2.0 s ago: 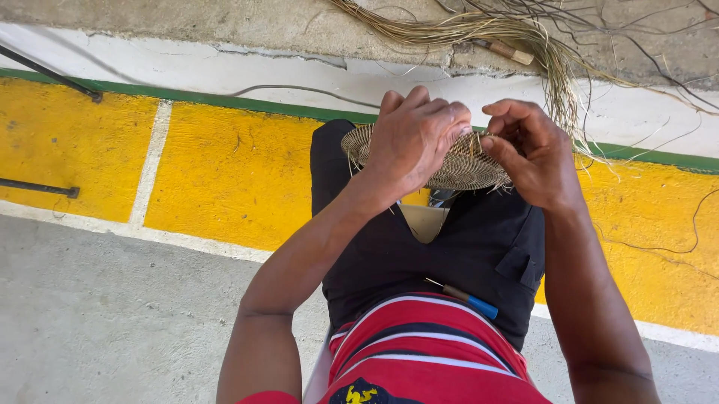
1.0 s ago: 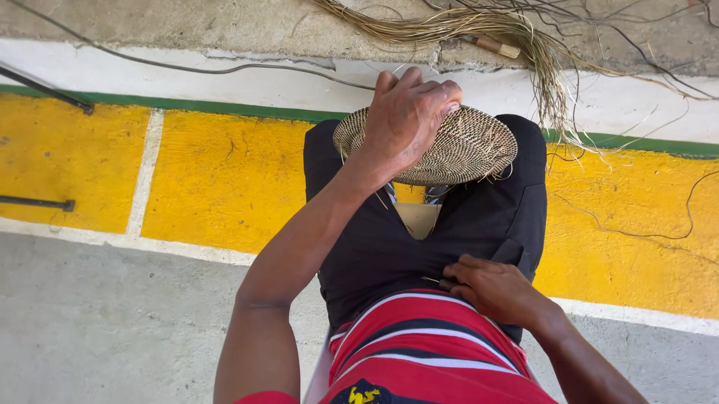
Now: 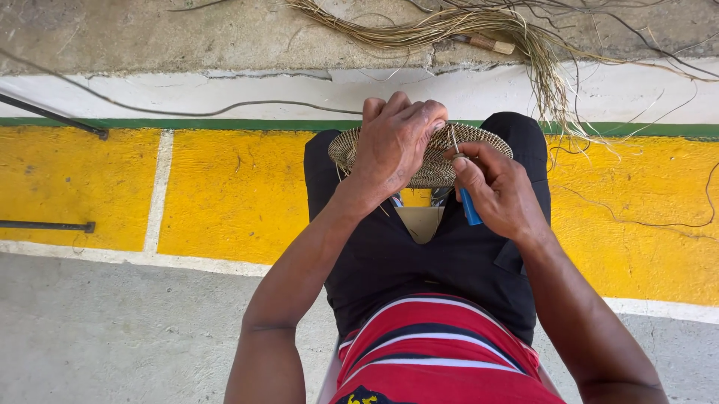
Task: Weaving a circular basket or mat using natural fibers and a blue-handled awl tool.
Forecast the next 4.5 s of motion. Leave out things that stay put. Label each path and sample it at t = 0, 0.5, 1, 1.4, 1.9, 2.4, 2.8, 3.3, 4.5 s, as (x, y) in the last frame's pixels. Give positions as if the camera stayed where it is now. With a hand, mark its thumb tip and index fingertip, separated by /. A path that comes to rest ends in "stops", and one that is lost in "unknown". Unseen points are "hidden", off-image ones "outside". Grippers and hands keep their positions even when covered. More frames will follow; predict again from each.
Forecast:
round woven fiber mat: (420, 155) (421, 157) (419, 160) (416, 167) (412, 165) (401, 139) (393, 130) (397, 131) (407, 160)
blue-handled awl: (465, 191) (466, 188) (464, 187) (465, 207) (444, 202) (430, 161) (416, 147) (422, 149) (434, 185)
wooden-handled knife: (484, 43) (484, 43) (484, 43) (484, 43) (484, 43) (484, 43) (475, 43) (451, 42) (539, 51)
left hand: (437, 127)/(439, 123) (435, 131)/(441, 123) (436, 138)/(441, 130) (435, 155)/(440, 145) (417, 155)/(423, 148) (408, 140)/(413, 127) (405, 140)/(404, 120) (412, 141)/(412, 123) (439, 122)/(428, 102)
right hand: (456, 162)/(450, 154) (455, 168)/(461, 154) (454, 168)/(461, 156) (458, 184)/(460, 165) (552, 115)/(541, 119) (492, 49)/(484, 48) (473, 55)/(479, 44) (443, 53)/(444, 49) (507, 73)/(498, 61)

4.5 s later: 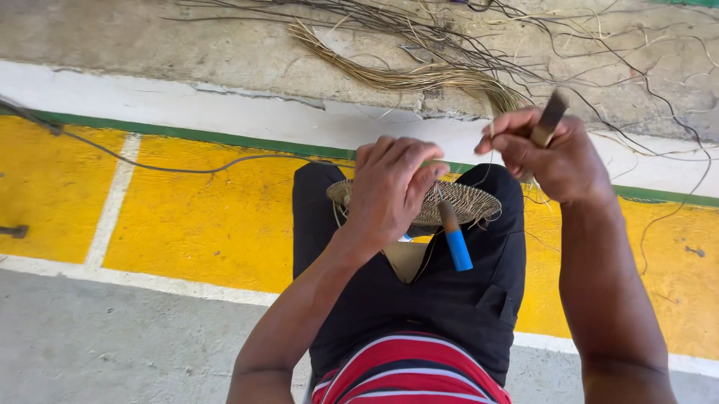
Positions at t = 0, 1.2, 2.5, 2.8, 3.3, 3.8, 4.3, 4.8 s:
round woven fiber mat: (415, 202) (434, 225) stops
blue-handled awl: (453, 231) (495, 279) stops
wooden-handled knife: (544, 130) (505, 235) (504, 248) (507, 255) (510, 262) (534, 249) (538, 245) (543, 246)
single pale fiber strand: (491, 151) (458, 254) (476, 257) (480, 263) (482, 270) (481, 257) (480, 264) (485, 256)
left hand: (446, 172)/(438, 152) (465, 227)/(470, 243) (475, 262)/(478, 272) (477, 267)/(480, 279) (477, 276)/(476, 285) (476, 268)/(473, 261) (476, 278)/(489, 263) (482, 269)/(487, 263)
right hand: (502, 138)/(496, 127) (500, 236)/(489, 226) (493, 255)/(494, 233) (499, 258)/(501, 242) (504, 265)/(498, 238) (508, 243)/(500, 237) (523, 210)/(521, 227) (528, 210)/(522, 231)

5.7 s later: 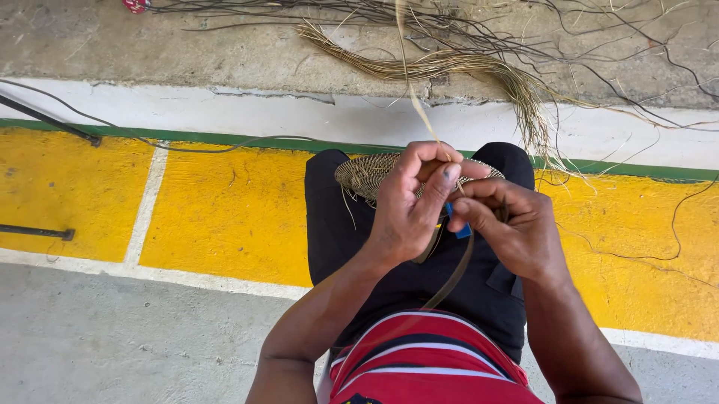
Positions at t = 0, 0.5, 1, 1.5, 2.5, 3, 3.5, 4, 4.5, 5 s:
round woven fiber mat: (418, 178) (418, 178) (418, 178) (418, 178) (418, 178) (418, 178) (418, 178) (423, 172) (403, 150) (401, 172)
blue-handled awl: (454, 211) (454, 211) (454, 211) (454, 211) (454, 211) (454, 211) (454, 211) (447, 185) (428, 157) (427, 190)
wooden-handled knife: (502, 210) (587, 217) (537, 220) (533, 224) (557, 209) (499, 191) (498, 201) (497, 112) (457, 95) (450, 83)
single pale fiber strand: (457, 183) (385, 147) (421, 262) (446, 218) (400, 248) (364, 311) (356, 314) (327, 294) (339, 247) (341, 280)
left hand: (451, 165)/(458, 159) (251, 95)/(254, 85) (487, 224)/(483, 226) (465, 192)/(468, 207) (447, 202)/(450, 208) (458, 207)/(453, 194) (452, 206)/(447, 193) (416, 148)/(410, 140) (412, 164)/(405, 151) (417, 175)/(416, 161)
right hand: (462, 209)/(458, 197) (548, 211)/(540, 205) (496, 223)/(492, 212) (515, 202)/(503, 200) (552, 183)/(553, 173) (484, 199)/(484, 180) (491, 205)/(485, 185) (488, 112)/(485, 109) (435, 95)/(432, 98) (436, 169)/(435, 180)

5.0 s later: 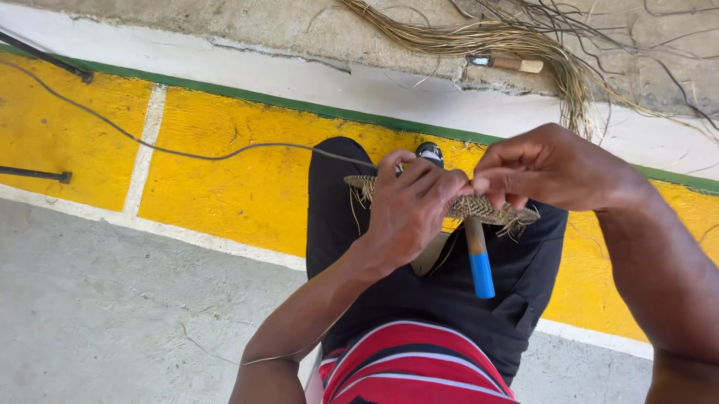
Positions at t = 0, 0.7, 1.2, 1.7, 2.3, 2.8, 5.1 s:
round woven fiber mat: (442, 200) (438, 223) (458, 215) (468, 198) (465, 202) (460, 193) (439, 209)
blue-handled awl: (477, 254) (486, 248) (503, 234) (484, 334) (476, 330) stops
single pale fiber strand: (354, 303) (455, 245) (539, 197) (451, 298) (573, 244) (489, 173) (495, 305)
left hand: (457, 193)/(461, 181) (460, 194)/(461, 178) (500, 178)/(494, 166) (523, 155)/(508, 145) (477, 161)/(482, 160) (471, 162)/(472, 161) (463, 177)/(479, 163)
right hand: (481, 186)/(475, 195) (681, 159)/(678, 147) (518, 222)/(521, 217) (484, 333)/(483, 323) (515, 197)/(522, 197) (492, 186)/(501, 183) (641, 75)/(658, 46)

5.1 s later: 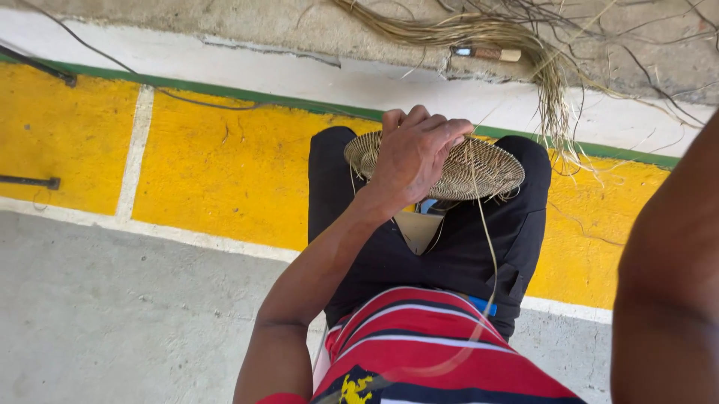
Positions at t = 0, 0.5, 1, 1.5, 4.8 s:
single pale fiber strand: (492, 256) (461, 251) (462, 250) (446, 250) hidden
right hand: (608, 25)/outside (478, 151)/(488, 147) (464, 160)/(472, 152) (466, 156)/(475, 149) unknown

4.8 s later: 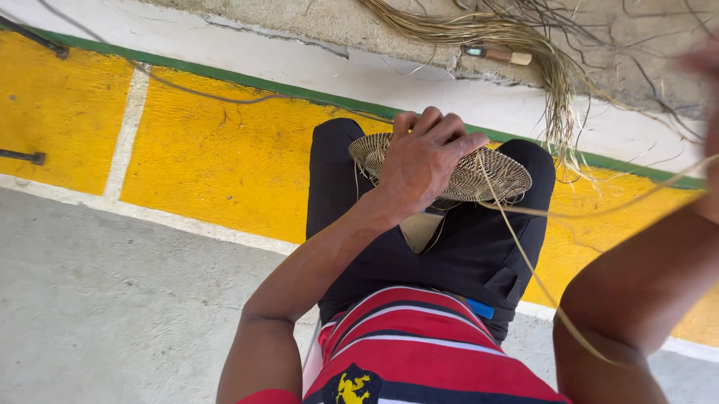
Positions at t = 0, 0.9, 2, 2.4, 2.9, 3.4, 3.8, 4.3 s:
single pale fiber strand: hidden (537, 209) (487, 171) (468, 156) (524, 211) (489, 196) (464, 181) (499, 74)
left hand: (465, 155)/(486, 139) (468, 160)/(463, 145) (467, 143)/(472, 137) (462, 140)/(469, 137) (461, 132)/(481, 121) (463, 156)/(484, 144) (455, 158)/(484, 140) (470, 157)/(490, 145)

